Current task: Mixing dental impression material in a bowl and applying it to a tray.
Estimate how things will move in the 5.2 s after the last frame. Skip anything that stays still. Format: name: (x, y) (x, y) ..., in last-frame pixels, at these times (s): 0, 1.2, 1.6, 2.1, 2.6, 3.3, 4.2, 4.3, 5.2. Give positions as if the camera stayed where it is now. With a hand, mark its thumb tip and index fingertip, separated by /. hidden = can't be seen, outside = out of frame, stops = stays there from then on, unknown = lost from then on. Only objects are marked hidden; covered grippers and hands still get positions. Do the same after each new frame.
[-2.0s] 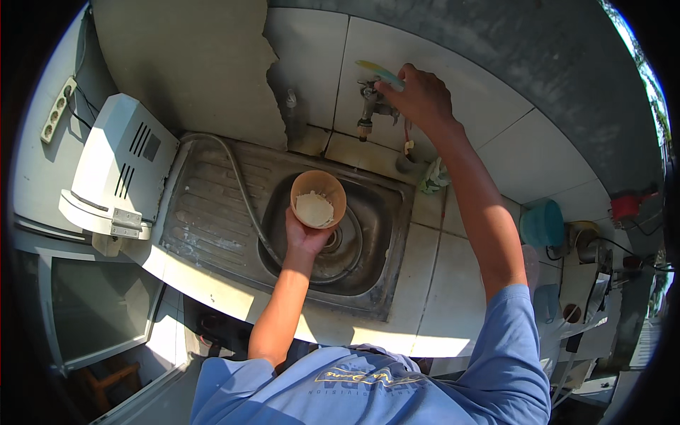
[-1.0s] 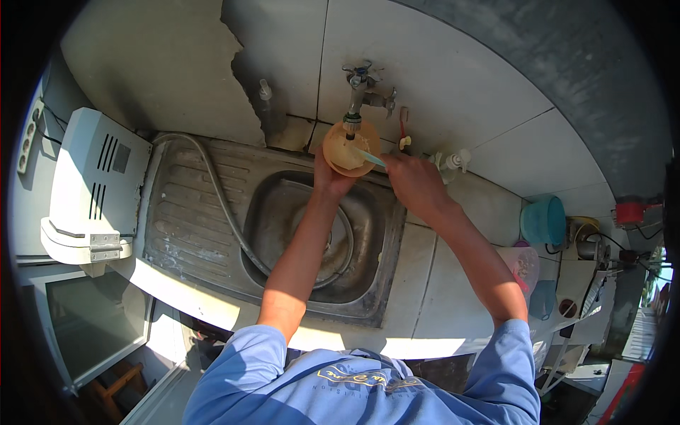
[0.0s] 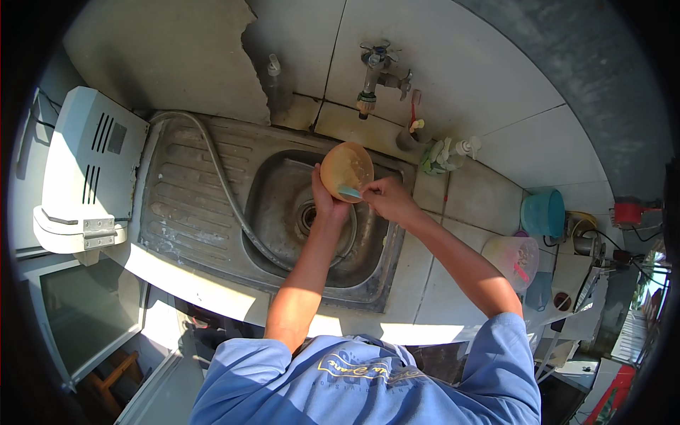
orange mixing bowl: (346, 172) (347, 195) (348, 201) (346, 141) (347, 184) (339, 199) (336, 208) (331, 207) (337, 212)
light blue spatula: (355, 193) (358, 193) (360, 179) (364, 161) (360, 167) hidden (348, 241) (334, 227) (346, 227)
left hand: (317, 165)/(337, 155) (314, 188)/(339, 177) (318, 185)/(343, 181) (315, 137)/(338, 126) (318, 170)/(342, 163) (310, 193)/(332, 180) (306, 192)/(332, 186) (302, 200)/(326, 191) (307, 206)/(331, 195)
right hand: (369, 193)/(362, 194) (377, 206)/(369, 200) (374, 185)/(365, 182) (379, 170)/(375, 166) (384, 178)/(380, 173) (367, 224)/(355, 215) (375, 230)/(371, 228) (354, 230)/(350, 225) (370, 234)/(360, 226)

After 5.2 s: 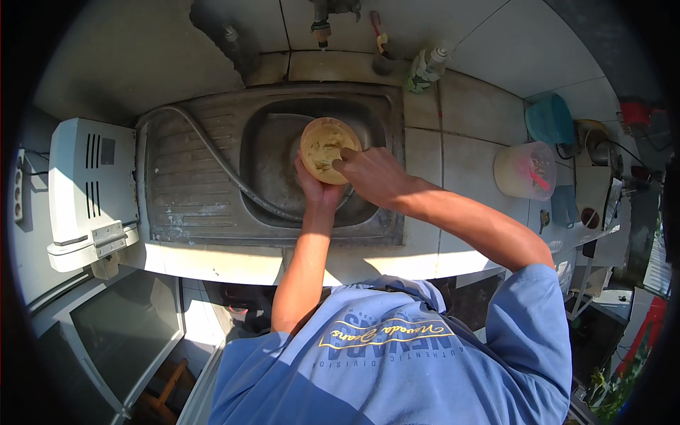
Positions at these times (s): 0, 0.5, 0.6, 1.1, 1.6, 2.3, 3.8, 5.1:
orange mixing bowl: (330, 150) (329, 155) (331, 157) (342, 166) (343, 156) (357, 150) (343, 166) (344, 149)
light blue spatula: (340, 159) (348, 157) (349, 157) (353, 189) (366, 185) (363, 153) (353, 194) (359, 165)
left hand: (298, 151)/(320, 135) (302, 154)/(324, 139) (304, 154)/(324, 139) (318, 150)/(342, 143) (305, 145)/(331, 135) (320, 149)/(346, 134) (312, 158)/(328, 146) (305, 142)/(341, 131)
right hand: (366, 161)/(354, 155) (362, 171)/(351, 166) (367, 167)/(357, 162) (363, 189)/(365, 181) (380, 189)/(374, 186) (388, 165)/(375, 158) (362, 199)/(357, 198) (387, 173)/(378, 166)

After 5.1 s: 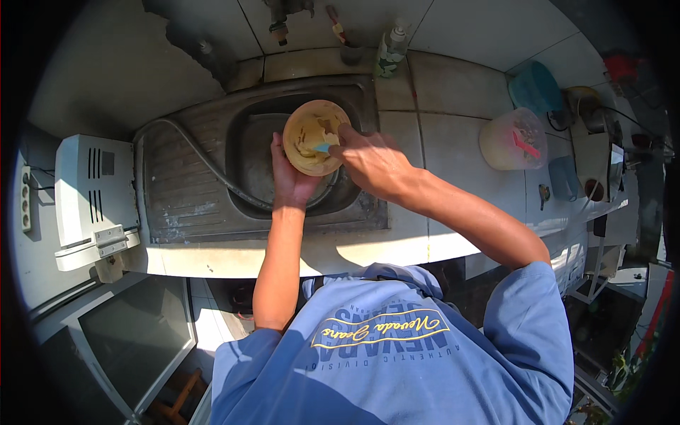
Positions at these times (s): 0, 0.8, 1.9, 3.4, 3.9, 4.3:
orange mixing bowl: (317, 137) (326, 156) (335, 158) (458, 179) (472, 181) (470, 178)
light blue spatula: (325, 148) (352, 178) hidden (488, 197) (496, 191) (496, 206)
left hand: (278, 134)/(312, 121) (293, 148)/(312, 135) (317, 150)/(337, 139) (447, 171)/(458, 166) (459, 169)/(470, 165) (457, 163)/(470, 162)
right hand: (353, 152)/(345, 146) (365, 175)/(360, 172) (375, 182)/(380, 180) (491, 215)/(491, 208) (501, 211)/(501, 204) (504, 216)/(503, 211)

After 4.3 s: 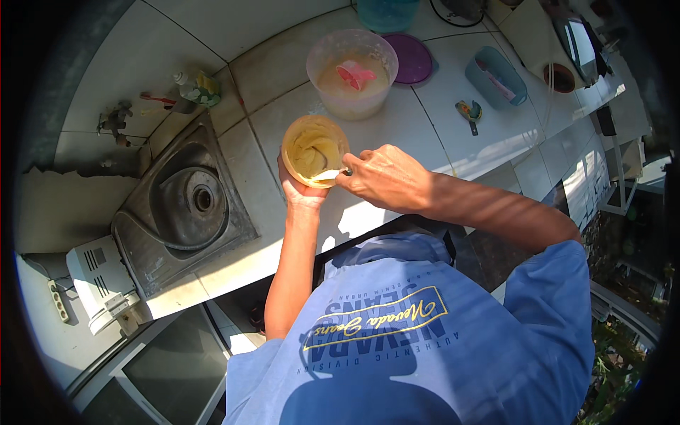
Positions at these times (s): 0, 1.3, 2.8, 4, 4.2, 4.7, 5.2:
orange mixing bowl: (314, 151) (338, 174) (312, 172) (324, 153) (327, 152) (330, 158) (334, 150)
light blue spatula: (335, 173) (340, 138) (327, 194) (355, 181) (358, 162) (357, 183) (370, 138)
left hand: (284, 146)/(307, 134) (296, 151)/(330, 147) (280, 179)/(292, 165) (295, 160)/(304, 143) (299, 158)/(310, 141) (301, 162)/(314, 144) (304, 153)/(315, 140)
right hand: (355, 180)/(354, 173) (352, 117)/(359, 112) (341, 186)/(351, 192) (363, 161)/(375, 171) (368, 151)/(382, 159) (363, 169)/(377, 181) (375, 148)/(390, 154)

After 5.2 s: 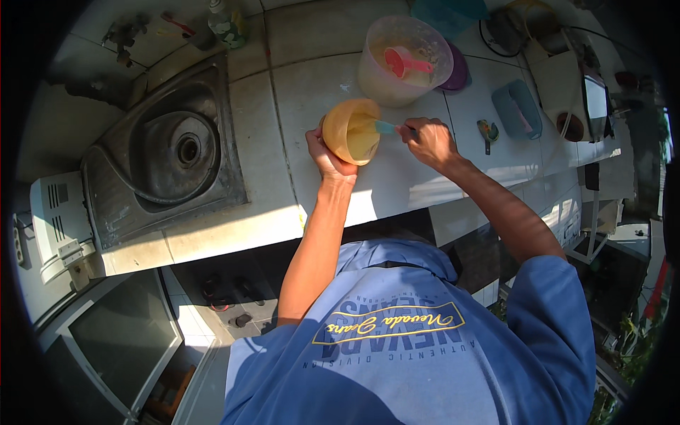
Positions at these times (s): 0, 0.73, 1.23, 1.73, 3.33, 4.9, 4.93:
orange mixing bowl: (352, 131) (299, 146) (198, 303) (232, 390) (240, 387) (270, 366) (273, 369)
light blue spatula: (390, 129) (325, 149) (224, 300) (225, 375) (215, 381) (247, 374) (250, 377)
white-framed glass door: (122, 335) (122, 335) (122, 335) (122, 335) (158, 382) hidden hidden
left hand: (318, 125)/(334, 115) (263, 164)/(277, 142) (192, 317)/(185, 297) (240, 400)/(226, 394) (250, 387)/(249, 394) (273, 359)/(285, 369) (278, 362)/(290, 373)
right hand: (393, 139)/(405, 150) (336, 159)/(358, 168) (169, 287)/(190, 259) (174, 306)/(172, 307) (170, 421)/(169, 419) outside outside

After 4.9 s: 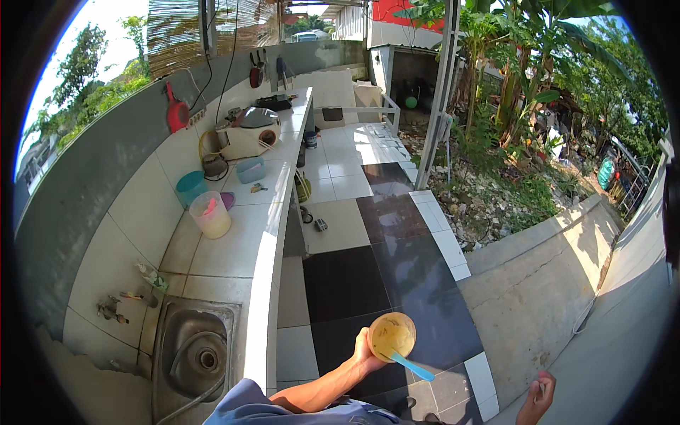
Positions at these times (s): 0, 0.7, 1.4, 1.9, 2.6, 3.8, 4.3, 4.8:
orange mixing bowl: (391, 337) (361, 273) (385, 205) (381, 163) (369, 124) (361, 113) (361, 112) (349, 106)
light blue spatula: (411, 367) (372, 253) (389, 198) (387, 154) (373, 120) (364, 108) (361, 105) (358, 102)
left hand: (375, 327)/(395, 320) (337, 267)/(354, 257) (369, 205)/(378, 197) (369, 162)/(375, 156) (359, 123)/(364, 119) (352, 113)/(355, 111) (349, 107)/(356, 107) (337, 103)/(342, 103)
right hand: (541, 387)/(544, 381) (400, 257)/(387, 251) (404, 200)/(405, 202) (394, 156)/(395, 158) (380, 120)/(381, 122) (370, 106)/(372, 107) (363, 97)/(363, 97) (367, 100)/(366, 100)

